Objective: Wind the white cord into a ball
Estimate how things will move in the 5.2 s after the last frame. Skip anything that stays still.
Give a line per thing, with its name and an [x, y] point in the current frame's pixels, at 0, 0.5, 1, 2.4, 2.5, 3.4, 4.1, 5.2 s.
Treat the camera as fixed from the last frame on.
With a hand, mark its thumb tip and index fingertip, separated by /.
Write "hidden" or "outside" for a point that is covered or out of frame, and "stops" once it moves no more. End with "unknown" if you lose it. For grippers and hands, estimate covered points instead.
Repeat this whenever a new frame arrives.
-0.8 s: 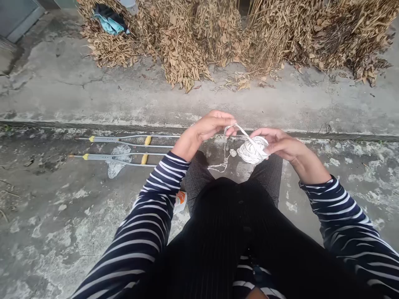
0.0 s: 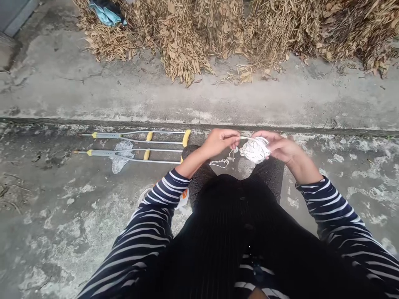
ball of white cord: [255, 149] [253, 142] [248, 148] [253, 151] [254, 155] [252, 153] [246, 158] [235, 164]
left hand: [241, 140]/[239, 143] [236, 137]/[230, 146] [233, 121]/[236, 125] [245, 146]/[245, 146] [244, 147]/[243, 148] [230, 139]/[230, 137] [242, 150]/[242, 147] [225, 152]/[226, 153]
right hand: [263, 150]/[251, 139] [254, 148]/[250, 136] [250, 153]/[243, 142] [261, 157]/[254, 141] [263, 159]/[255, 143] [263, 158]/[254, 145] [256, 162]/[248, 150] [242, 172]/[237, 158]

